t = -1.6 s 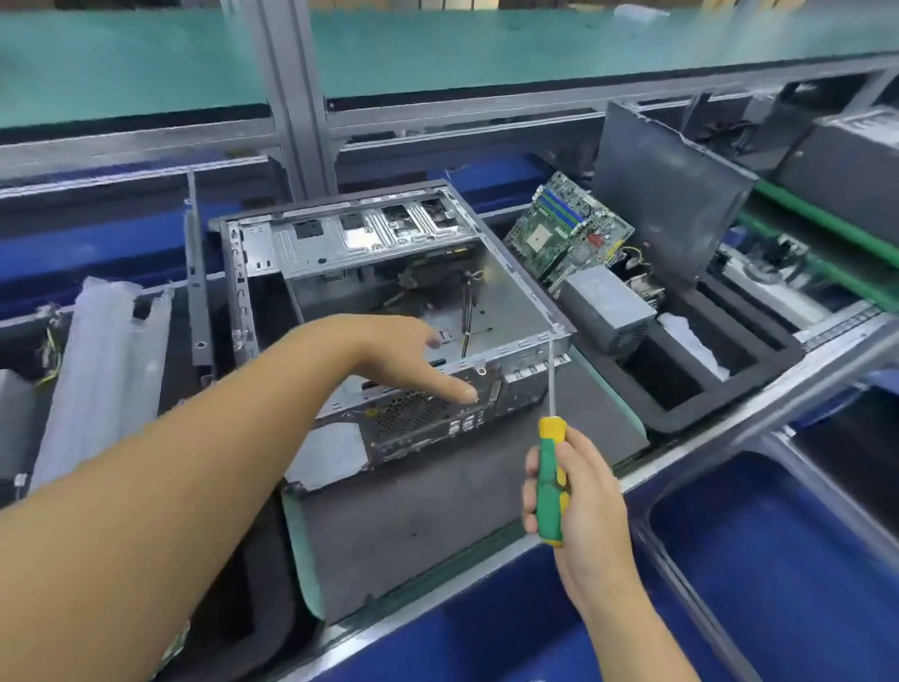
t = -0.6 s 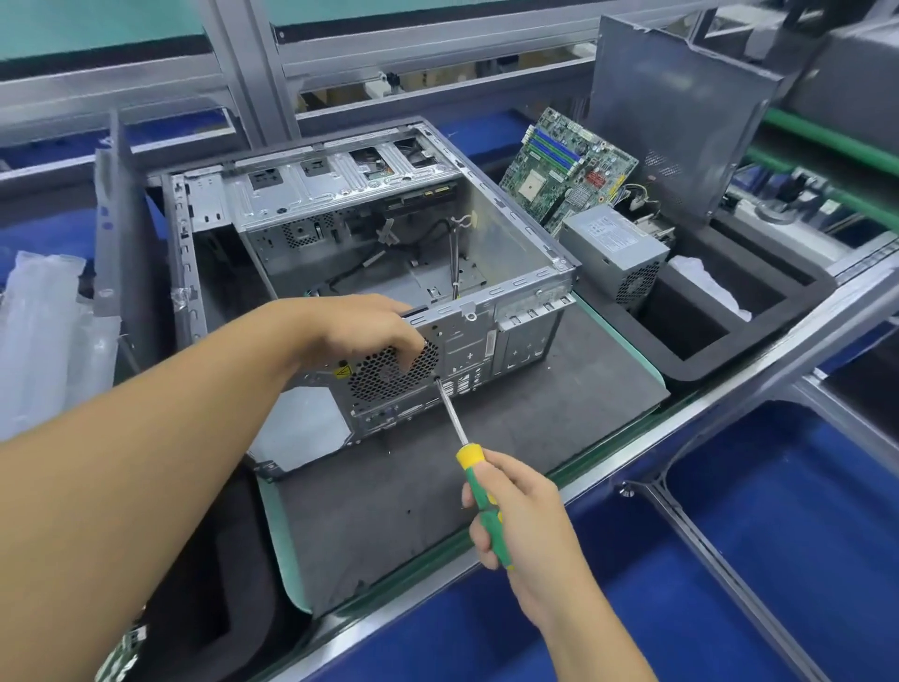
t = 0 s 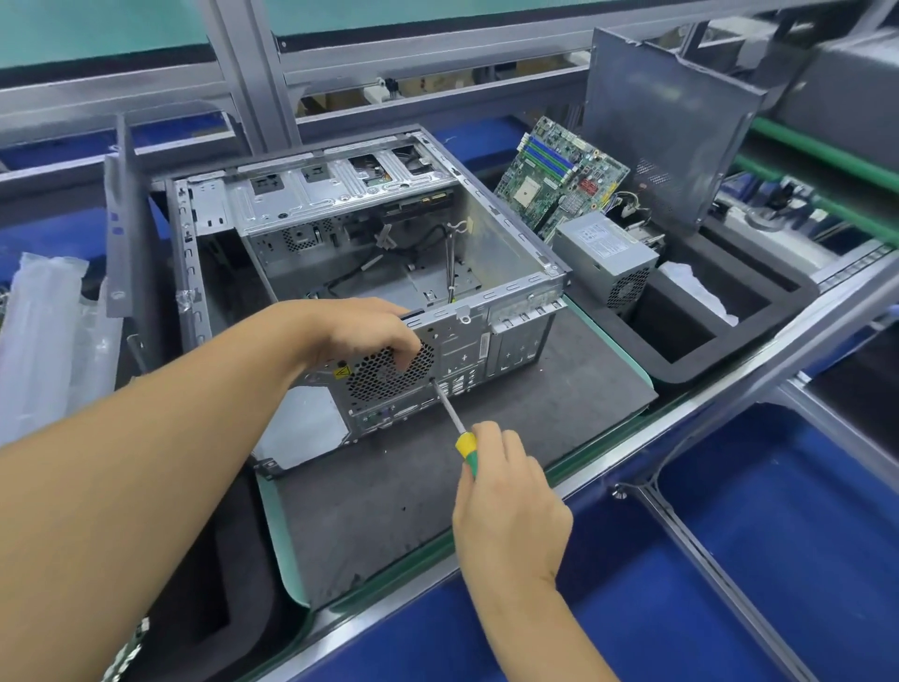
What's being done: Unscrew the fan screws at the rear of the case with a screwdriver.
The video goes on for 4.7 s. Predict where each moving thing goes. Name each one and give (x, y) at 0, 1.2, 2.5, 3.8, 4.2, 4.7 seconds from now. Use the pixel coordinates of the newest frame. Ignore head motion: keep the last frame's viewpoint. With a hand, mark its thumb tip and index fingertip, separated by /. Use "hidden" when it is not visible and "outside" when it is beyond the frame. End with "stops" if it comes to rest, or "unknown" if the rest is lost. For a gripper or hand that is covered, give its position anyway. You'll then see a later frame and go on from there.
green and yellow screwdriver: (468, 447) (480, 445) (477, 452) (477, 465) (477, 461) (479, 456)
left hand: (406, 365)/(402, 362) (401, 366)/(402, 365) (401, 362)/(384, 365) (402, 364)/(386, 372) stops
right hand: (463, 470)/(473, 453) (476, 466)/(488, 452) (466, 455)/(485, 466) (479, 455)/(463, 486) (461, 458)/(472, 469) (466, 466)/(493, 463)

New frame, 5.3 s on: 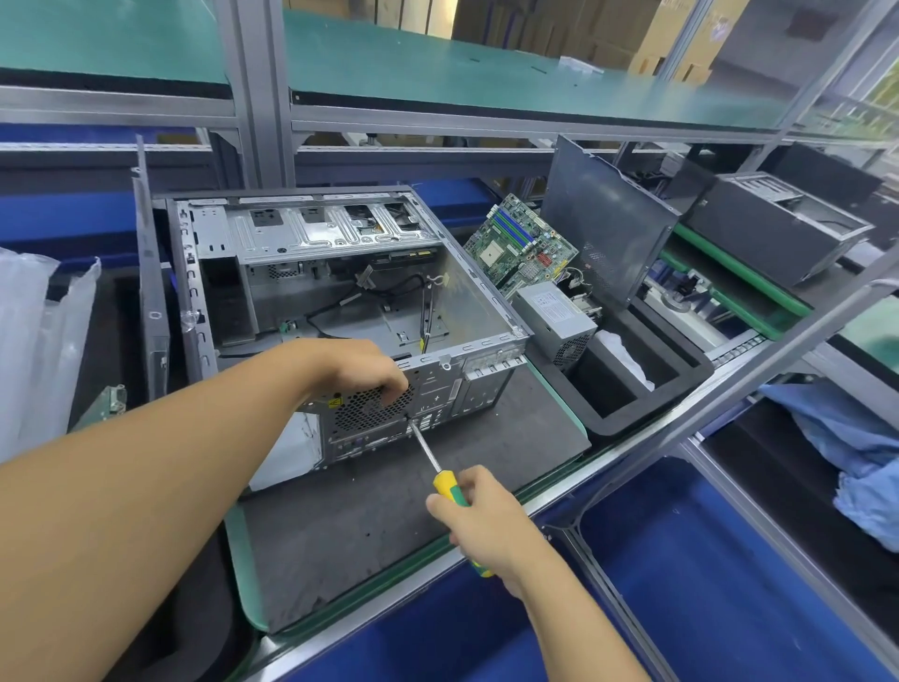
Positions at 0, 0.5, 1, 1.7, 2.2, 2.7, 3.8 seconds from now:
green and yellow screwdriver: (449, 489) (449, 482) (446, 481) (456, 485) (566, 453) (667, 403) (393, 456)
left hand: (385, 398)/(368, 401) (409, 370)/(413, 322) (418, 430)/(419, 438) (407, 422)/(416, 425) (488, 445)/(500, 456) (600, 387)/(613, 387) (334, 434)/(350, 388)
right hand: (434, 493)/(447, 491) (436, 502)/(459, 486) (450, 473)/(442, 489) (455, 481)/(461, 482) (563, 439)/(555, 448) (670, 390)/(662, 405) (391, 470)/(391, 449)

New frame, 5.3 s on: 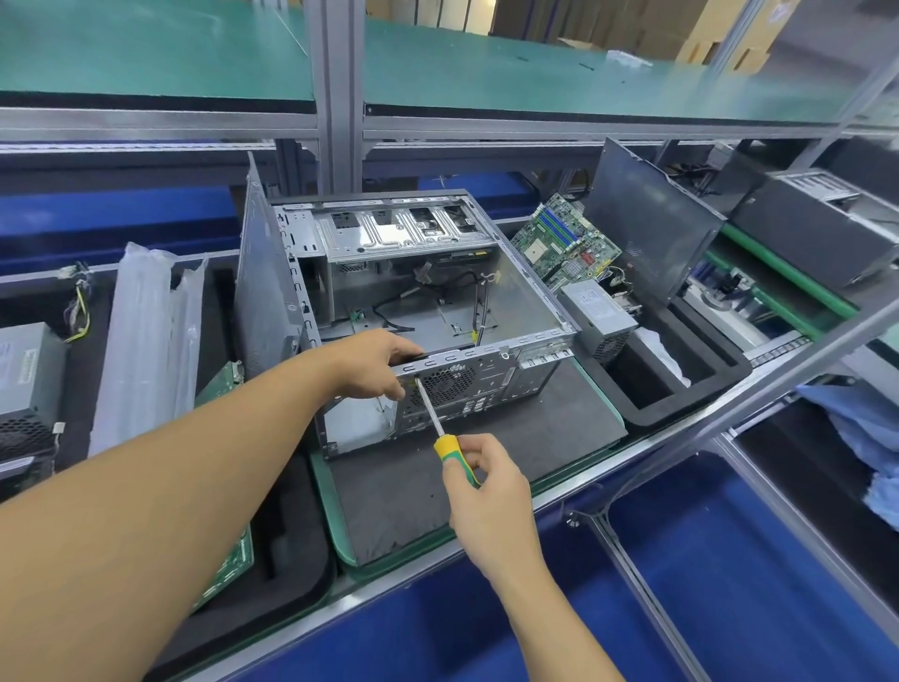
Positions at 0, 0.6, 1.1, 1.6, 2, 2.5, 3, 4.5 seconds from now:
right hand: (446, 450)/(445, 443) (436, 459)/(439, 454) (451, 457)/(463, 481) (456, 460)/(443, 482) (439, 459)/(456, 472) (446, 468)/(469, 492) (458, 468)/(429, 484) (457, 468)/(465, 447)

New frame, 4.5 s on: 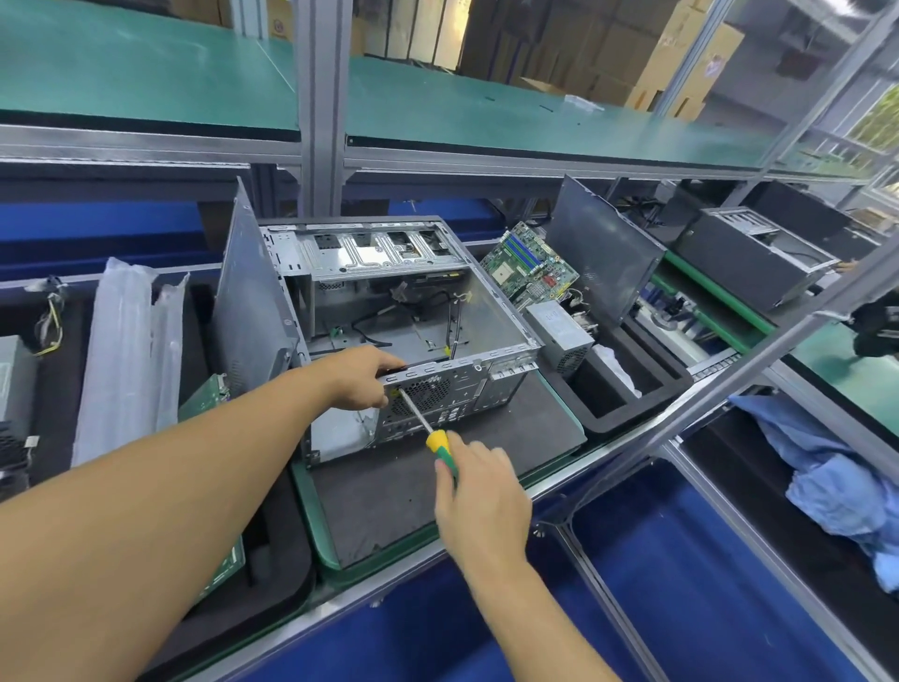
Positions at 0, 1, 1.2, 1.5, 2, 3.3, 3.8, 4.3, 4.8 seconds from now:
green and yellow screwdriver: (440, 444) (439, 457) (433, 461) (430, 454) (435, 446) (433, 463) (432, 460) (433, 463) (439, 466)
left hand: (383, 400)/(402, 361) (382, 399)/(404, 364) (383, 400)/(405, 366) (383, 400)/(404, 366) (383, 399)/(402, 365) (382, 396)/(406, 373) (396, 390)/(396, 374) (395, 389)/(399, 389) (402, 392)/(393, 387)
right hand: (436, 468)/(443, 450) (442, 459)/(411, 465) (441, 457)/(424, 481) (430, 459)/(427, 456) (435, 476)/(444, 475) (430, 457)/(425, 470) (424, 470)/(434, 465) (426, 469)/(432, 451) (432, 489)/(442, 457)

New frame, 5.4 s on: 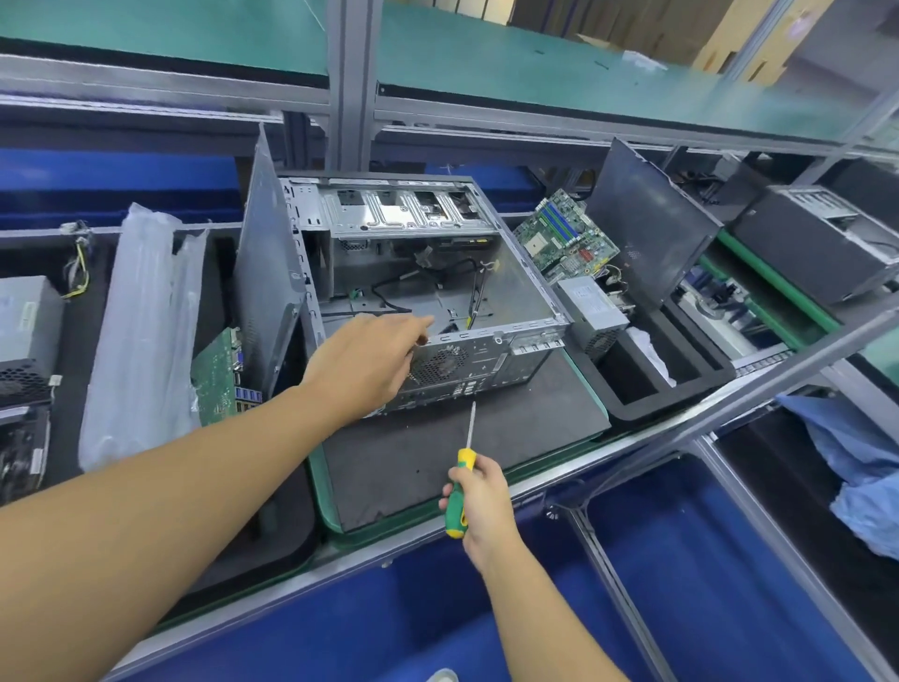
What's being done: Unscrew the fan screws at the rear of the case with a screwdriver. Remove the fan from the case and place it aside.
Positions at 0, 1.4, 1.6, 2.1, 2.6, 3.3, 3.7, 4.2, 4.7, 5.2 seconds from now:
green and yellow screwdriver: (464, 467) (614, 299) (630, 258) (701, 278) (730, 246) (678, 209) (751, 250) (647, 355) (637, 365) (681, 288)
black case fan: hidden (456, 319) (522, 261) (660, 284) (685, 242) (636, 194) (699, 257) (622, 366) (626, 357) (620, 350)
left hand: (406, 350)/(426, 318) (462, 303)/(471, 294) (522, 237)/(533, 229) (661, 265)/(667, 254) (652, 267)/(593, 270) (575, 202)/(568, 216) (663, 291)/(661, 299) (592, 359)/(598, 359) (631, 321)/(639, 318) (512, 246)/(519, 246)
right hand: (450, 475)/(457, 457) (608, 304)/(597, 297) (616, 259)/(609, 252) (686, 285)/(689, 280) (711, 254)/(714, 260) (658, 211)/(660, 224) (725, 256)/(738, 270) (638, 362)/(650, 366) (630, 369)/(642, 375) (669, 290)/(668, 295)

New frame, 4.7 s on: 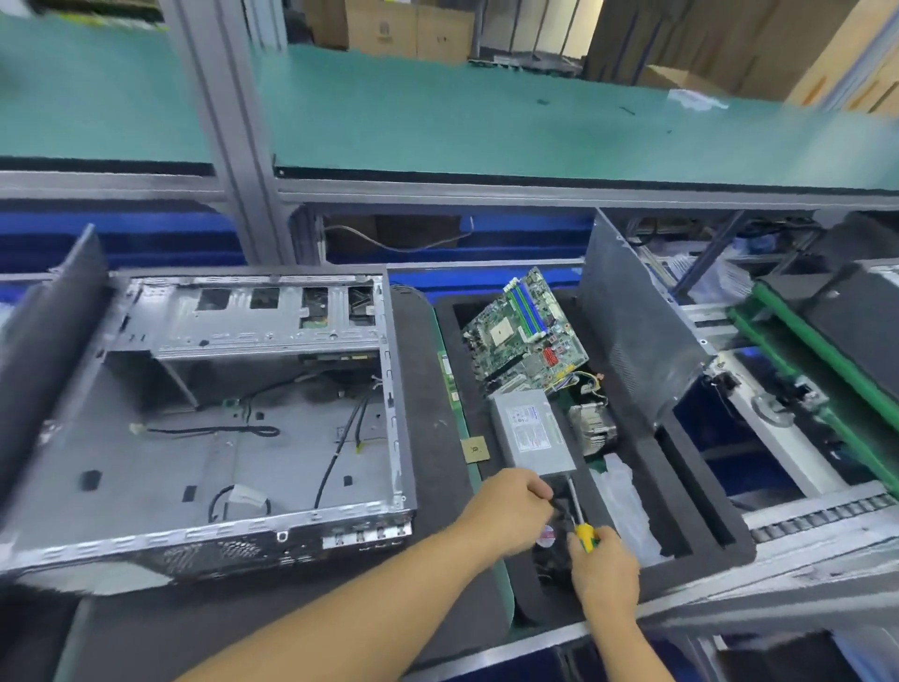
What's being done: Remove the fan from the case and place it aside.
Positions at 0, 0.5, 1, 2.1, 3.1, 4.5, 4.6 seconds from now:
green and yellow screwdriver: (584, 533) (601, 473) (304, 431) (312, 254) (307, 260) (263, 256) (261, 260)
black case fan: (549, 534) (503, 549) hidden hidden hidden hidden hidden
left hand: (538, 498)/(553, 494) (334, 399)/(346, 398) (270, 372)/(285, 389) (295, 347)/(293, 360) (298, 348)/(296, 356) stops
right hand: (576, 536)/(587, 552) (583, 472)/(583, 478) (308, 421)/(281, 399) (309, 242)/(317, 219) (305, 245)/(312, 227) (231, 236)/(261, 228) (241, 241)/(255, 232)

